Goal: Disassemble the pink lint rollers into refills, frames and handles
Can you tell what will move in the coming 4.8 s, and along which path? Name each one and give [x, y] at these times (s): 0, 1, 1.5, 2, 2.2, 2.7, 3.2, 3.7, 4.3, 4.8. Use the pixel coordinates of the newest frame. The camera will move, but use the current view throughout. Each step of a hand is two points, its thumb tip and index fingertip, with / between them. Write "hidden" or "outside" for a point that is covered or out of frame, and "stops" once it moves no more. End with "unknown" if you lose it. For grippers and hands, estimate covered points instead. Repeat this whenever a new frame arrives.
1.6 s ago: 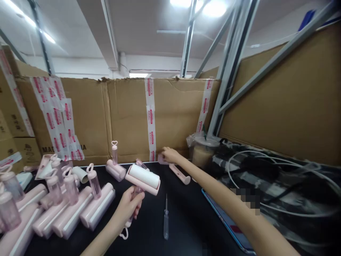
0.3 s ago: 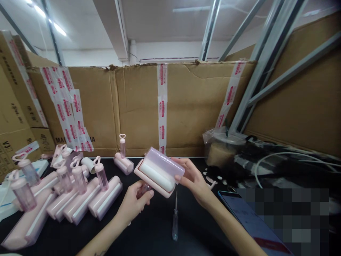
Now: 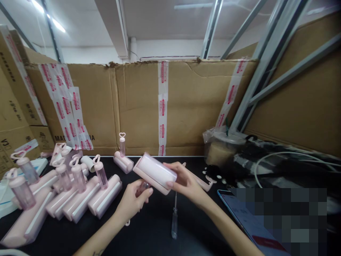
pink lint roller: [152, 176] [169, 157] [166, 155] [169, 155] stops
translucent purple roller cover: [159, 170] [166, 161] stops
white refill roll: [88, 164] [88, 164] [88, 164] [88, 164] [88, 164] [92, 162] [149, 182] [152, 199] [152, 195] [152, 192]
pink roller frame: [201, 182] [201, 182] [201, 182] [201, 182] [201, 182] [201, 182] [201, 182] [201, 182] [193, 188] [127, 192]
left hand: [152, 187]/[151, 189] [149, 184]/[166, 192] [158, 200]/[167, 203] [160, 206]/[167, 206] [158, 210]/[166, 224] outside [159, 218]/[162, 238] [151, 205]/[154, 191] [152, 196]/[154, 181] [136, 171]/[139, 172]
right hand: [167, 181]/[167, 169] [169, 166]/[171, 155] [168, 161]/[176, 150] [163, 154]/[160, 153] [129, 158]/[126, 157] [94, 162]/[95, 159] [161, 171]/[156, 172] [175, 191]/[160, 186] [188, 176]/[188, 177] [150, 156]/[150, 161]

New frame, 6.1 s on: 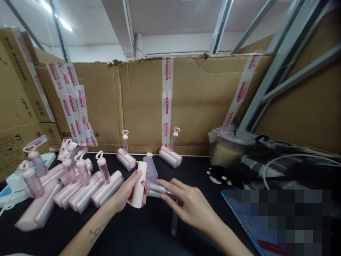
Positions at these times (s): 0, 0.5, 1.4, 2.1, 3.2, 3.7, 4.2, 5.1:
white refill roll: [153, 191] [153, 191] [153, 191] [153, 191] [171, 168] [149, 184] [142, 182] [147, 192]
pink roller frame: [139, 185] [142, 179] [145, 179] [170, 161] [149, 199] [148, 208] stops
clear roller handle with heart loop: [160, 189] [159, 192] [166, 198] [182, 186] [127, 219] [119, 229] stops
left hand: [141, 170]/[149, 172] [142, 176]/[147, 176] [144, 191]/[145, 185] [133, 175]/[126, 155] [153, 203]/[140, 203] [147, 177]/[147, 170] [148, 179]/[141, 168] [156, 193]/[153, 182]
right hand: [165, 194]/[157, 180] [163, 198]/[156, 184] [161, 205]/[152, 196] [177, 184]/[169, 185] [172, 176]/[173, 164] [170, 181]/[170, 179] [200, 179]/[202, 180] [160, 186]/[152, 178]

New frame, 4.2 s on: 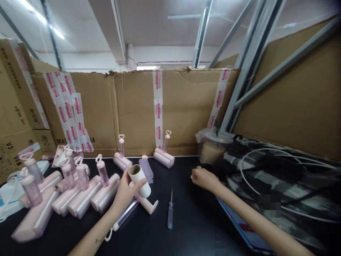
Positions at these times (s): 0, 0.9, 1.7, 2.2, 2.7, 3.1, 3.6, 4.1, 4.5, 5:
white refill roll: [140, 181] [144, 190] [143, 196] [150, 185] [140, 176] [141, 175] [141, 174] [172, 167] [160, 177] [160, 182]
pink roller frame: [146, 203] [146, 203] [146, 203] [146, 203] [146, 203] [146, 203] [146, 203] [146, 203] [147, 198] [149, 187]
clear roller handle with heart loop: [125, 215] [125, 215] [125, 215] [125, 215] [125, 215] [125, 215] [125, 215] [125, 215] [133, 201] [142, 187]
small pink end cap: hidden [149, 179] [138, 216] [134, 181] hidden hidden hidden [176, 176] [166, 191] hidden
small pink end cap: [144, 157] [144, 157] [144, 157] [147, 161] [152, 167] [151, 168] [151, 167] hidden hidden hidden
left hand: [145, 178]/[138, 169] [152, 190]/[149, 181] [147, 181]/[146, 168] [139, 176]/[136, 168] [133, 169]/[138, 168] [133, 168]/[139, 165] [133, 169]/[139, 169] [145, 205]/[138, 171] [145, 209]/[140, 174] [144, 193]/[139, 164]
right hand: [190, 176]/[192, 177] [155, 183]/[148, 176] [149, 154]/[146, 152] [147, 165]/[147, 160] [156, 170]/[158, 172] [154, 178]/[150, 163] [147, 183]/[150, 162] [172, 156]/[165, 155] [157, 166]/[152, 171] [156, 170]/[150, 176]

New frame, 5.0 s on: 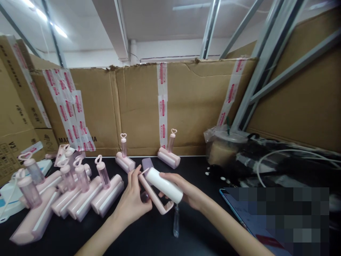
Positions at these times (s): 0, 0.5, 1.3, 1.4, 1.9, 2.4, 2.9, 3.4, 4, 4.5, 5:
white refill roll: [165, 186] [161, 189] [146, 181] [146, 181] [146, 187] [147, 185] [145, 181] [156, 163] [145, 164] [157, 172] [157, 173]
pink roller frame: [152, 194] [153, 196] [147, 193] [146, 192] [145, 198] [146, 197] [143, 192] [153, 173] [144, 173] [153, 179] [152, 180]
clear roller handle with heart loop: [144, 198] [133, 220] [137, 221] [136, 222] [130, 226] [133, 231] [134, 224] [140, 194] [139, 199] [144, 188] [143, 190]
translucent purple roller cover: [148, 165] [148, 165] [148, 165] [148, 165] [148, 165] [148, 165] [148, 165] hidden hidden [169, 157] [163, 166]
left hand: [148, 197]/[142, 166] [155, 196]/[144, 175] [139, 173]/[139, 168] [138, 172]/[139, 169] [139, 173]/[139, 174] [139, 175]/[138, 174] [137, 174]/[135, 170] [151, 188]/[150, 177] [146, 180]/[144, 183] [149, 187]/[150, 184] [151, 189]/[151, 183]
right hand: [160, 173]/[154, 179] [158, 175]/[155, 180] [160, 177]/[155, 188] [160, 179]/[156, 189] [157, 187]/[159, 200] [157, 184]/[161, 194] [156, 183]/[159, 190] [164, 168]/[158, 163] [153, 181]/[154, 168] [183, 152]/[174, 147] [164, 167]/[163, 164]

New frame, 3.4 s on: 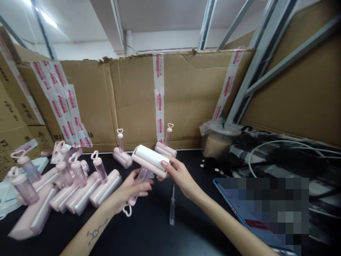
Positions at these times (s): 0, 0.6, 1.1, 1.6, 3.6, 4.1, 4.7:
white refill roll: [152, 156] [142, 158] [153, 165] [154, 166] hidden hidden hidden
pink roller frame: [149, 166] [142, 166] [149, 171] [149, 173] [156, 152] stops
clear roller handle with heart loop: [137, 187] [137, 190] [141, 180] [140, 182] [156, 138] stops
translucent purple roller cover: hidden hidden [165, 150] [159, 159] [155, 156] stops
clear-handled screwdriver: [172, 206] [172, 206] [172, 206] [172, 206] [172, 206] [171, 204] [182, 164]
left hand: [148, 180]/[147, 171] [143, 173]/[141, 177] [146, 180]/[147, 177] [147, 181]/[148, 176] unknown
right hand: [161, 162]/[154, 157] [150, 174]/[151, 162] [179, 145]/[171, 140] [161, 160]/[159, 157] [161, 197]/[155, 187] [176, 206]/[168, 197] [187, 166]/[187, 167]

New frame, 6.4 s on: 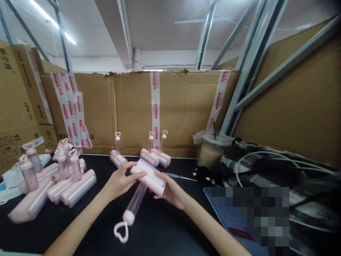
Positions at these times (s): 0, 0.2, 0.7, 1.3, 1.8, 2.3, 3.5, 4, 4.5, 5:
pink lint roller: [147, 178] [147, 176] [145, 192] [124, 160] [139, 176] [127, 200] [129, 200] [130, 201] [126, 197] [121, 200]
translucent purple roller cover: [151, 172] [150, 171] [149, 185] [149, 174] [144, 173] [137, 171] stops
left hand: [133, 178]/[143, 174] [131, 170]/[134, 165] [144, 195]/[141, 199] [126, 163]/[129, 171] [142, 182]/[144, 187] [142, 187]/[140, 182] [142, 183]/[140, 190] unknown
right hand: [154, 172]/[149, 175] [154, 172]/[148, 175] [148, 183]/[145, 181] [150, 177]/[158, 168] [153, 171]/[151, 168] [139, 185]/[142, 185] [144, 189]/[144, 183] [143, 190]/[144, 183] [140, 183]/[139, 178] [136, 198]/[143, 196]

